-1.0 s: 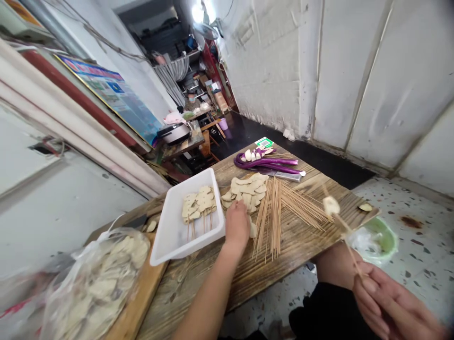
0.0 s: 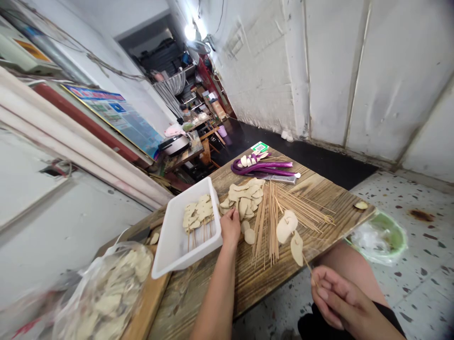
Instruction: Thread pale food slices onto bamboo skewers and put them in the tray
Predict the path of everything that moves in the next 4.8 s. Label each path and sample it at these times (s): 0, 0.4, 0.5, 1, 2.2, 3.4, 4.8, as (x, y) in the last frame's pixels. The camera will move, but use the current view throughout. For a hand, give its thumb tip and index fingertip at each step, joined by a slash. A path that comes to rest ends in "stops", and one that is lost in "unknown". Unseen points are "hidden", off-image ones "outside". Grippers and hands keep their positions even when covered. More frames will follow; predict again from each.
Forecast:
bamboo skewer with pale slices: (295, 244) (291, 247) (292, 248) (292, 247) (289, 247) (239, 293) (241, 321)
pale oblong food slice: hidden hidden hidden hidden (249, 211) (218, 296) (214, 285)
left hand: (236, 211)/(238, 208) (240, 210)/(244, 210) (241, 211)/(245, 210) (245, 213)/(240, 202) (247, 208)/(249, 206) (214, 296)/(218, 287) (206, 287)/(210, 283)
right hand: (317, 285)/(313, 291) (313, 288)/(309, 296) (313, 289)/(309, 296) (312, 286)/(308, 293) (310, 286)/(306, 290) (266, 328)/(270, 333) outside

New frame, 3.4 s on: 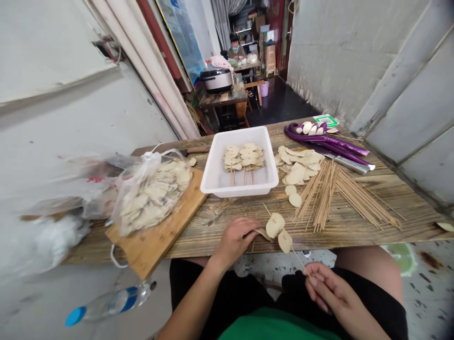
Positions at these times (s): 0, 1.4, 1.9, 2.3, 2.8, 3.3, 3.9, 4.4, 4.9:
bamboo skewer with pale slices: (284, 239) (277, 258) (276, 257) (273, 254) (271, 251) (271, 251) (271, 249) hidden hidden
pale oblong food slice: (261, 232) (253, 222) (253, 221) (252, 220) (249, 218) stops
left hand: (257, 231)/(263, 226) (247, 221)/(248, 219) (247, 223)/(248, 222) (248, 224)/(246, 223) (248, 223)/(246, 222) (251, 223)/(249, 221) (251, 220)/(250, 224) (242, 214)/(245, 219) (249, 218)/(248, 217)
right hand: (310, 274)/(304, 278) (312, 296)/(305, 294) (308, 294)/(302, 295) (305, 290)/(298, 290) (303, 288)/(296, 288) (304, 290)/(296, 292) (302, 288)/(295, 284) unknown

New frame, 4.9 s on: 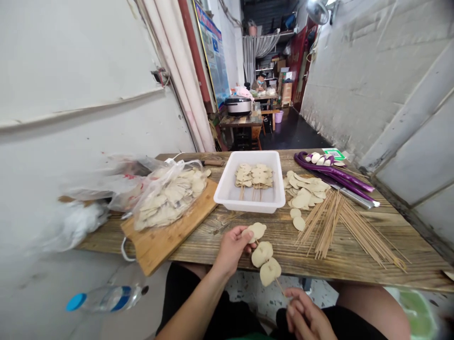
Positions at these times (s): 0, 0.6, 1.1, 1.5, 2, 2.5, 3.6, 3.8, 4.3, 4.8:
left hand: (255, 232)/(253, 231) (249, 229)/(250, 233) (252, 231)/(254, 235) (254, 232)/(255, 233) (254, 231)/(256, 232) (252, 227)/(254, 226) (262, 235)/(259, 232) (264, 236)/(261, 233) (264, 233)/(266, 233) (261, 226)/(268, 231)

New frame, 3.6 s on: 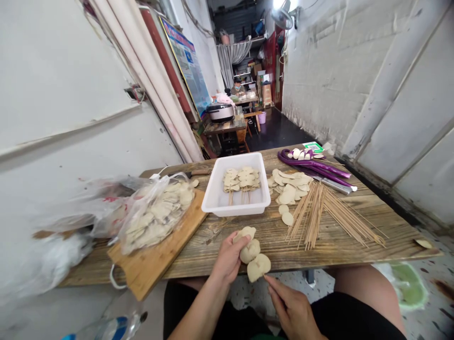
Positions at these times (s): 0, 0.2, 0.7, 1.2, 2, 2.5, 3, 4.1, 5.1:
bamboo skewer with pale slices: (258, 265) (260, 267) (262, 265) (260, 264) (263, 247) (268, 249) (262, 248) (257, 261) (258, 264)
pale oblong food slice: (246, 233) (248, 235) (253, 233) (252, 233) (253, 222) (257, 220) (250, 219) (244, 227) (247, 229)
left hand: (251, 236)/(250, 234) (253, 237)/(251, 235) (252, 234)/(256, 234) (249, 227)/(257, 231) (262, 236)/(270, 242) (269, 242)/(275, 248) (259, 237)/(265, 239) (248, 229)/(255, 232) (243, 223)/(248, 224)
right hand: (273, 291)/(262, 276) (275, 292)/(264, 277) (275, 290)/(265, 276) (273, 286)/(263, 276) (267, 266)/(263, 276) (269, 264)/(267, 277) (269, 275)/(265, 282) (268, 285)/(264, 295) (269, 289)/(265, 301)

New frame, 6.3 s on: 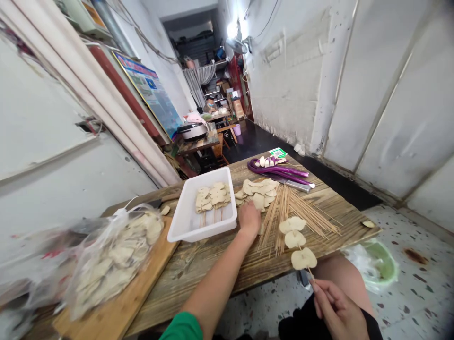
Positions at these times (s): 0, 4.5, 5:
left hand: (259, 210)/(256, 206) (215, 240)/(221, 236) (218, 241)/(223, 237)

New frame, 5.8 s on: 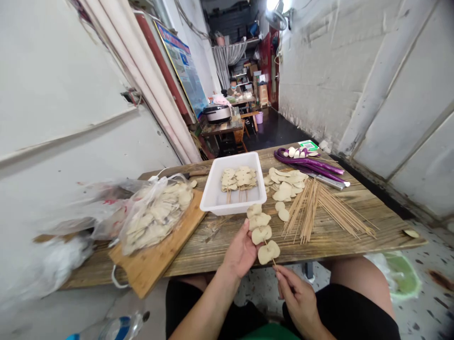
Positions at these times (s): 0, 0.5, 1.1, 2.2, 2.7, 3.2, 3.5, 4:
bamboo skewer with pale slices: (267, 250) (258, 259) (258, 255) (259, 249) stops
pale oblong food slice: (260, 221) (247, 231) (248, 228) (254, 227) (253, 227) (249, 229) stops
small pale food slice: (255, 211) (243, 222) stops
left hand: (250, 221)/(260, 220) (246, 235)/(252, 236) (250, 233)/(255, 237) (265, 253)/(255, 227) (259, 253)/(251, 228) (260, 267)/(263, 247) (254, 254)/(255, 237) (261, 257)/(261, 238)
right hand: (279, 276)/(272, 268) (266, 280)/(261, 281) (264, 277)/(261, 277) (261, 267)/(264, 279) (262, 265)/(262, 274) (262, 277)/(258, 281) (262, 276)/(259, 278) (262, 277)/(257, 282)

